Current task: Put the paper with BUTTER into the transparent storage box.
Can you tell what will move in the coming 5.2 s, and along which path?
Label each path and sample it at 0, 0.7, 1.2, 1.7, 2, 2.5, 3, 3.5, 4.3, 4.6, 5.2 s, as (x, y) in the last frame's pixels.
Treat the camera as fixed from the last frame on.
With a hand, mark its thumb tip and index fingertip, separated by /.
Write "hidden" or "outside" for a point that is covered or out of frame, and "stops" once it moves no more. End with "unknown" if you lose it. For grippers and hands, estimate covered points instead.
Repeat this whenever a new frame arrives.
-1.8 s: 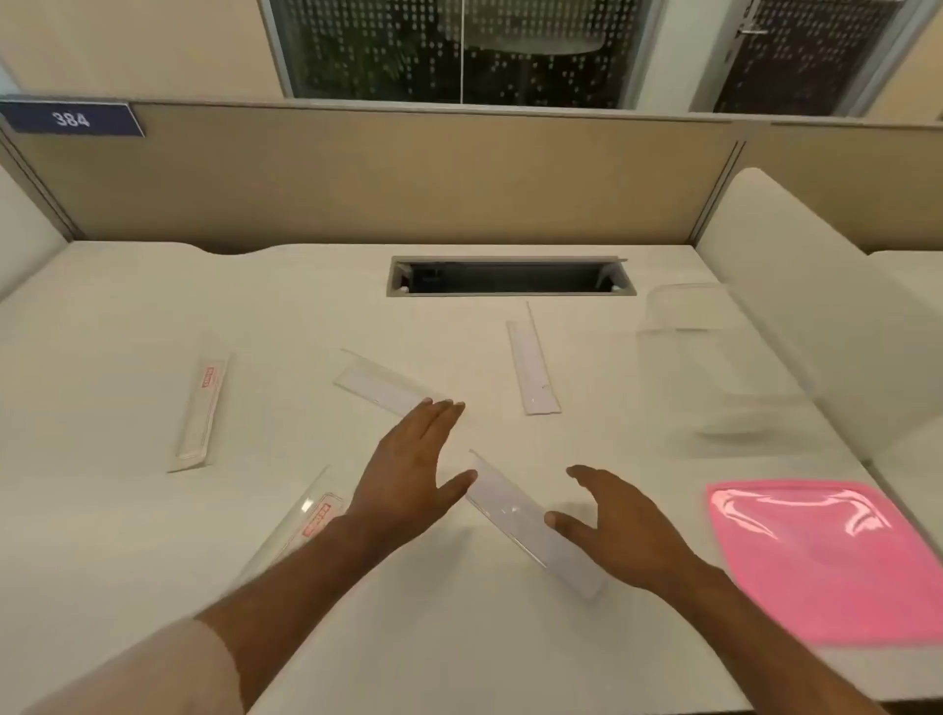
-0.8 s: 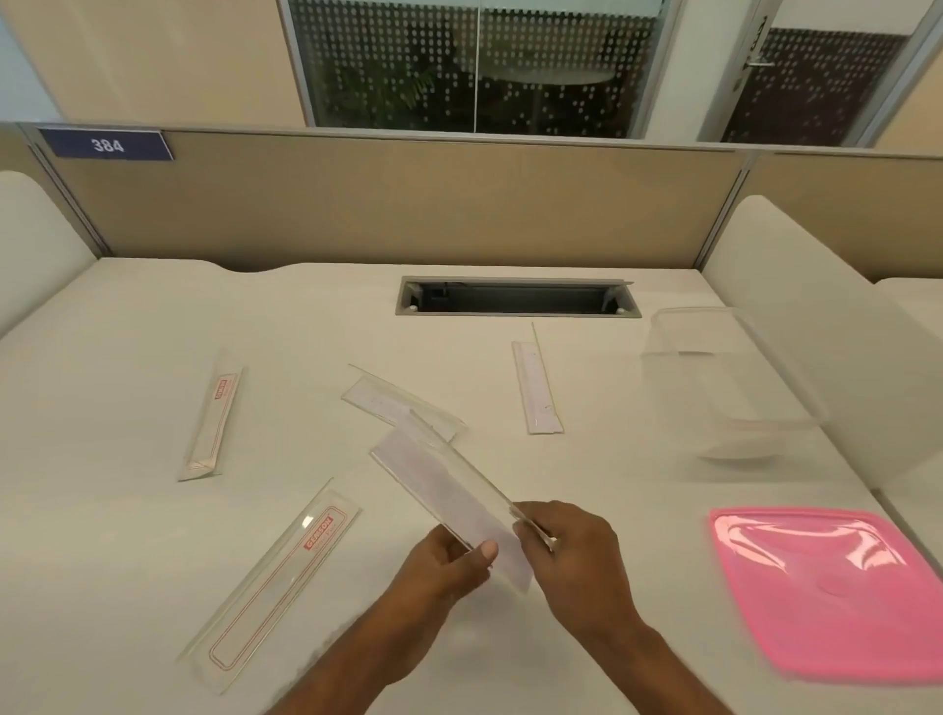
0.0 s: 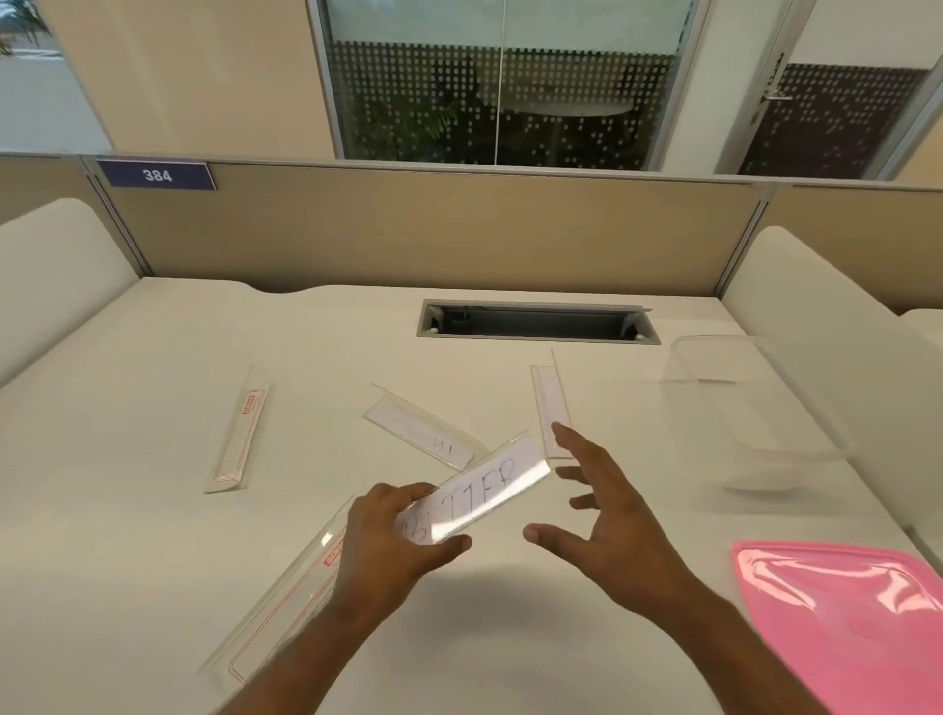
clear holder with BUTTER paper: (469, 492) (483, 509) (503, 490) (525, 487) (537, 489) (575, 469) (673, 413) (800, 371) (729, 401) (711, 408) (713, 416)
left hand: (471, 542)/(438, 488) (456, 542)/(444, 472) (423, 534)/(413, 450) (432, 546)/(424, 455) (449, 550)/(437, 453) (497, 509)/(483, 428) (526, 523)/(495, 477) (554, 525)/(504, 473) stops
right hand: (526, 532)/(556, 427) (527, 553)/(525, 474) (571, 534)/(572, 456) (604, 530)/(609, 439) (618, 533)/(621, 444) (666, 512)/(660, 425) (744, 461)/(754, 398) (818, 400)/(870, 371) (740, 434)/(772, 403) (733, 443)/(745, 413) (734, 399)/(739, 394)

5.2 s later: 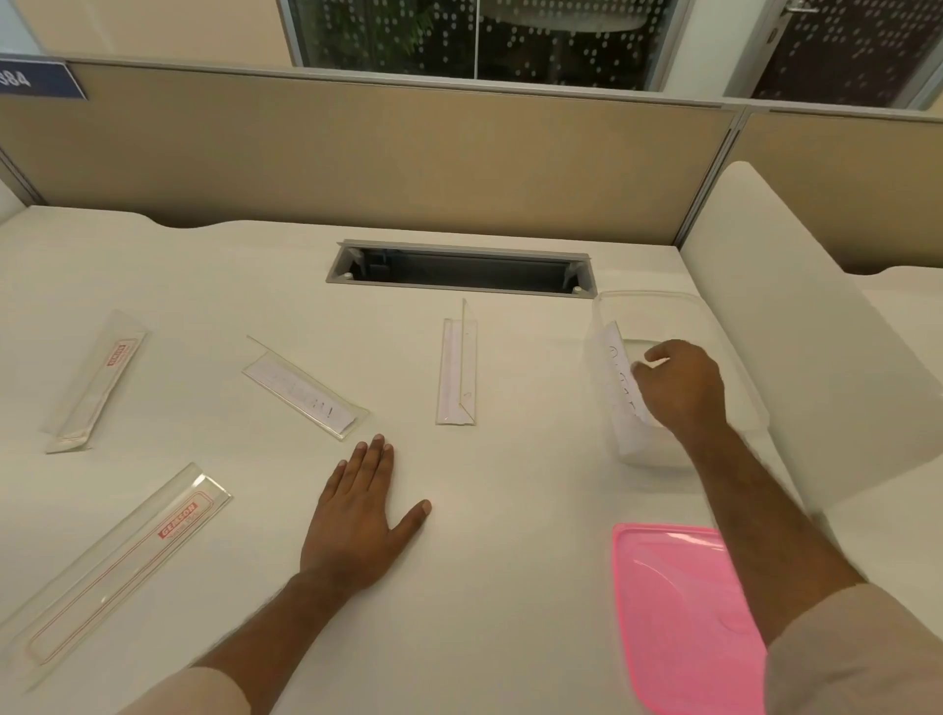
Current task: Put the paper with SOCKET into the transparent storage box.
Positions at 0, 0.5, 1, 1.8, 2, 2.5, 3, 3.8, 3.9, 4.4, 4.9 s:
clear holder with SOCKET paper: (457, 370) (457, 370) (464, 385) (373, 460) (359, 468) (341, 454) (355, 447) (340, 440) (331, 440) (389, 396) (377, 408)
left hand: (421, 500)/(382, 440) (421, 499)/(382, 438) (397, 507)/(375, 440) (279, 434)/(290, 389) (263, 440)/(275, 410) (239, 445)/(249, 441) (235, 411)/(275, 443) (223, 411)/(265, 425) (233, 404)/(273, 421) (278, 435)/(278, 374) (326, 482)/(304, 415)
right hand: (640, 367)/(649, 360) (441, 399)/(475, 384) (500, 417)/(496, 435) (443, 456)/(433, 446) (420, 452)/(406, 443) (412, 426)/(409, 409) (426, 417)/(415, 428) (364, 472)/(401, 378) (343, 485)/(365, 382) (326, 405)/(365, 394) (324, 391)/(352, 405)

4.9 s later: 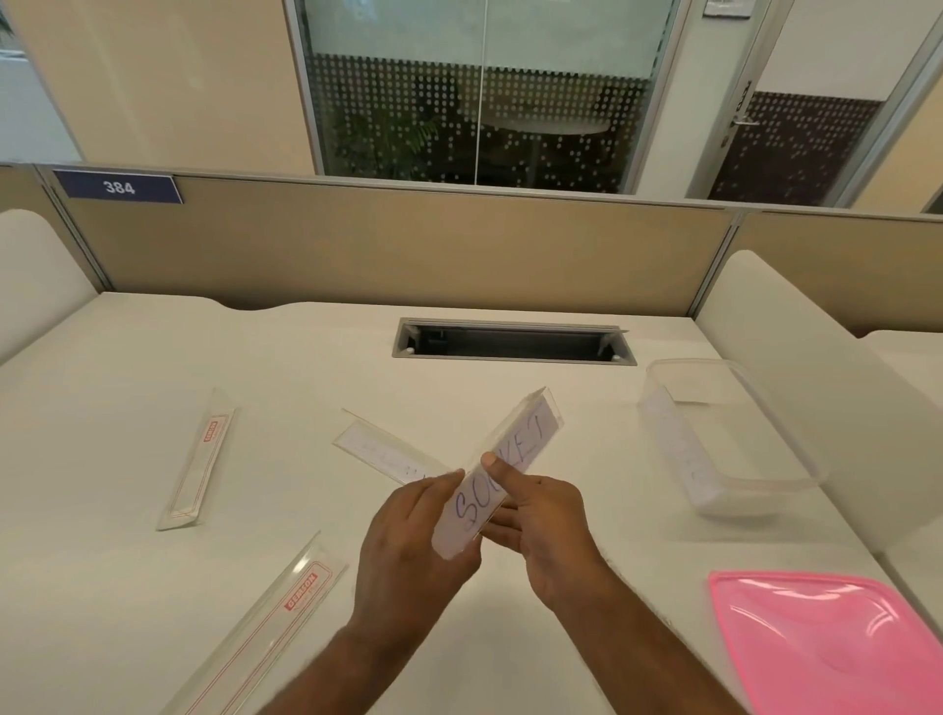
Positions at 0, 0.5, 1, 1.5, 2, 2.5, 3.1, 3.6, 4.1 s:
clear holder with SOCKET paper: (498, 472) (457, 464) (454, 483) (471, 490) (519, 495) (593, 471) (762, 408) (722, 415) (683, 434)
left hand: (475, 542)/(458, 479) (416, 533)/(412, 457) (395, 538)/(411, 456) (404, 544)/(410, 459) (417, 544)/(429, 464) (489, 505)/(491, 428) (572, 496)/(535, 452) stops
right hand: (485, 457)/(489, 469) (553, 457)/(585, 419) (528, 510)/(529, 415) (550, 515)/(550, 443) (598, 529)/(598, 451) (683, 522)/(683, 442) (792, 449)/(831, 409) (743, 445)/(771, 412) (700, 454)/(720, 446)

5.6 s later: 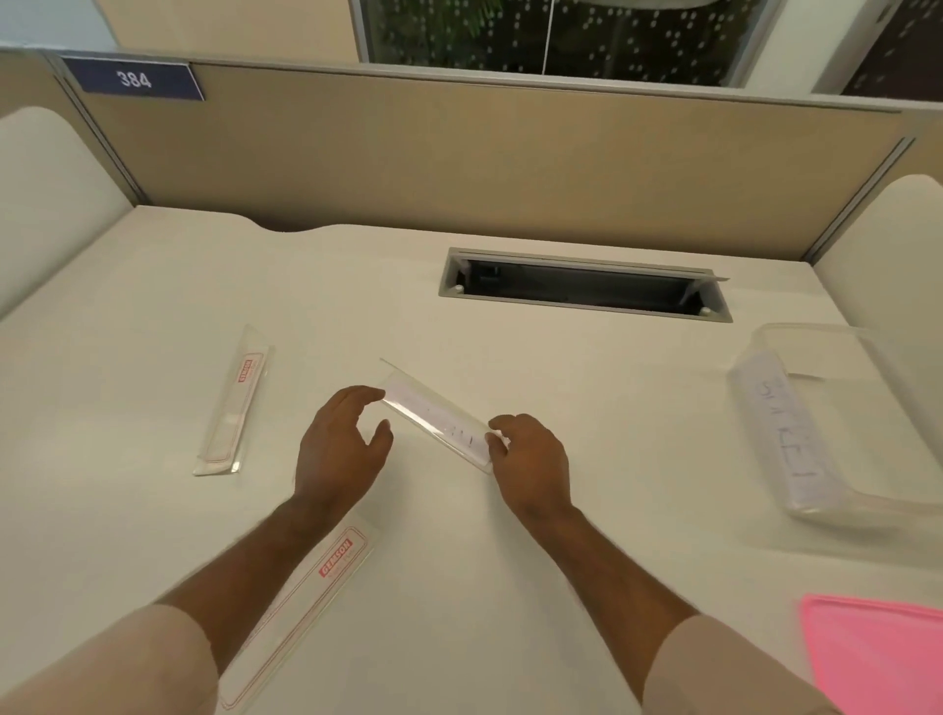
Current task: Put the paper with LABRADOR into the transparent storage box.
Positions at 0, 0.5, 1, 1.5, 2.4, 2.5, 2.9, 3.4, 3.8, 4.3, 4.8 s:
clear holder with LABRADOR paper: (439, 420) (468, 466) (492, 499) (500, 501) (585, 466) (615, 475) (585, 494) (571, 503) (542, 495) (552, 490) (574, 490)
left hand: (384, 424)/(382, 393) (391, 382)/(377, 377) (418, 455)/(415, 474) (427, 469)/(429, 467) (554, 496)/(505, 425) (517, 500)/(483, 430) (535, 609)/(495, 485) (504, 607)/(489, 502) (460, 579)/(458, 468) (462, 552)/(467, 452) (478, 549)/(495, 456)
right hand: (494, 433)/(493, 420) (546, 463)/(540, 458) (591, 510)/(585, 500) (608, 523)/(607, 512) (533, 502)/(593, 447) (560, 496)/(618, 453) (632, 496)/(634, 461) (651, 523)/(640, 499) (618, 561)/(652, 454) (657, 573)/(699, 439) (709, 570)/(726, 452)

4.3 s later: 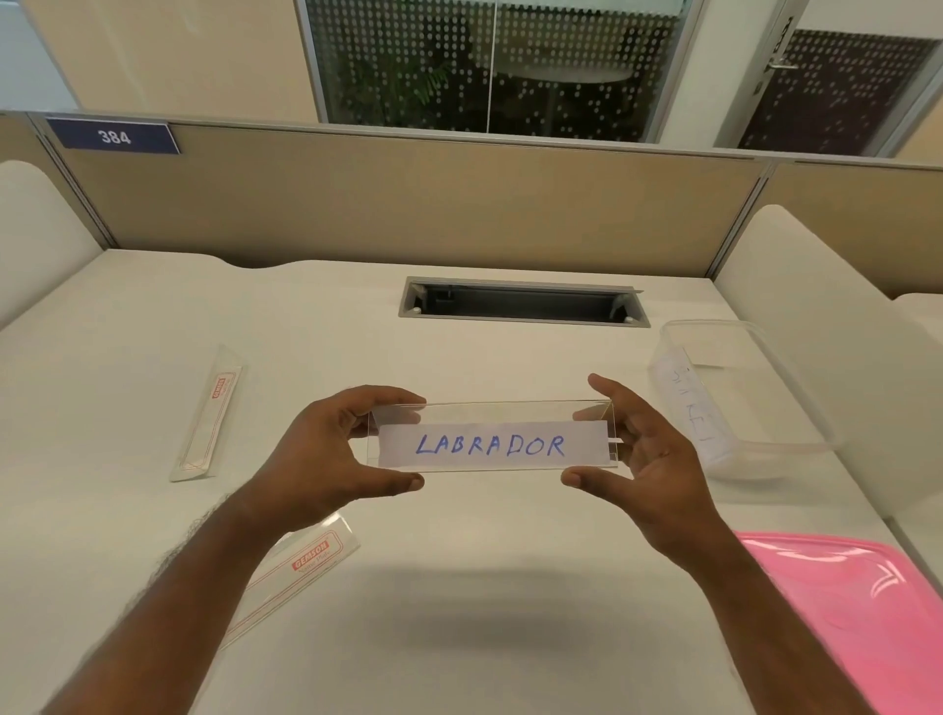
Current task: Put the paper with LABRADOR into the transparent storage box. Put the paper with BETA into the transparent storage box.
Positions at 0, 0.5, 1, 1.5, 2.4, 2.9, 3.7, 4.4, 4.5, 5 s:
clear holder with LABRADOR paper: (492, 438) (509, 437) (547, 439) (661, 399) (750, 373) (703, 388) (684, 395) stops
clear holder with BETA paper: (287, 575) (287, 575) (287, 575) (287, 575) (287, 575) (287, 575) (287, 575) (287, 575) (287, 575) (303, 531)
left hand: (420, 485)/(421, 404) (433, 485)/(443, 404) (475, 481)/(484, 406) (516, 462)/(486, 414) (546, 468)/(508, 425) (546, 467)/(508, 424) (512, 458)/(476, 421) (271, 557)/(265, 519) (255, 568)/(256, 542) (282, 506)/(294, 502)
right hand: (568, 477)/(592, 379) (606, 472)/(613, 387) (647, 482)/(647, 403) (740, 451)/(757, 384) (767, 402)/(809, 363) (719, 432)/(747, 393) (680, 398)/(689, 389) (398, 477)/(393, 463) (379, 491)/(371, 476) (382, 485)/(367, 460)

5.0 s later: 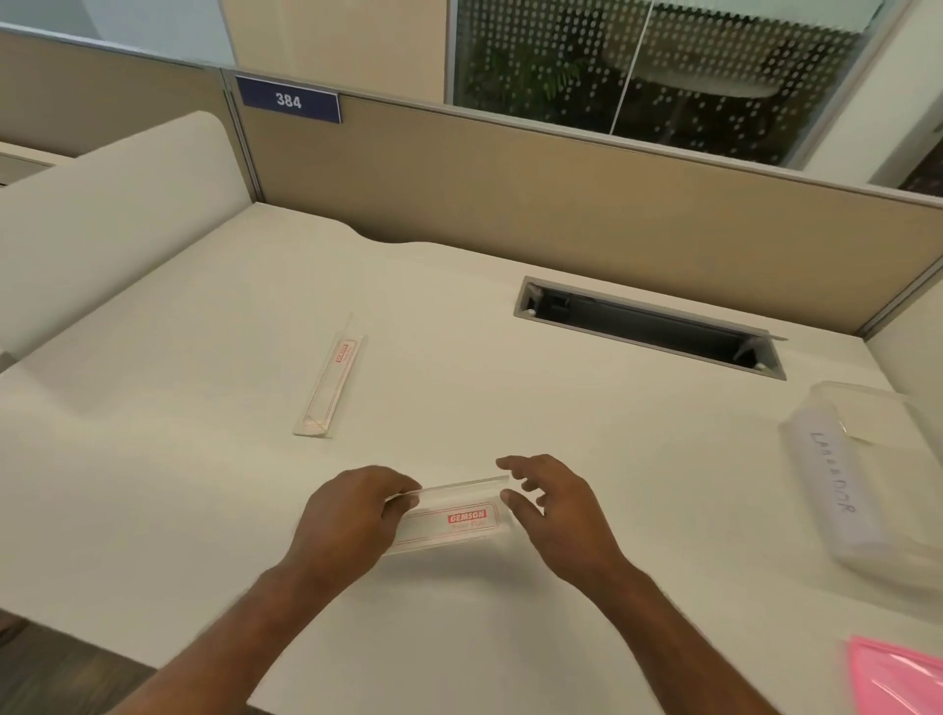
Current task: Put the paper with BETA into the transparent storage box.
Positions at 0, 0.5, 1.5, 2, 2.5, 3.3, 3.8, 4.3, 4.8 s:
clear holder with BETA paper: (427, 519) (543, 510) (592, 467) (565, 440) (586, 456) (612, 472) (648, 463) (672, 465) (799, 458)
left hand: (407, 487)/(416, 485) (510, 470)/(520, 468) (626, 502)/(617, 517) (593, 482)/(546, 462) (560, 507)/(539, 442) (558, 499)/(558, 421) (579, 487)/(581, 402) (599, 487)/(601, 402) (591, 478)/(563, 409)
right hand: (507, 491)/(496, 463) (616, 500)/(612, 489) (668, 515)/(662, 507) (638, 525)/(639, 507) (677, 475)/(707, 425) (665, 519)/(687, 442) (720, 514)/(738, 431) (738, 519)/(763, 434) (844, 514)/(893, 453)

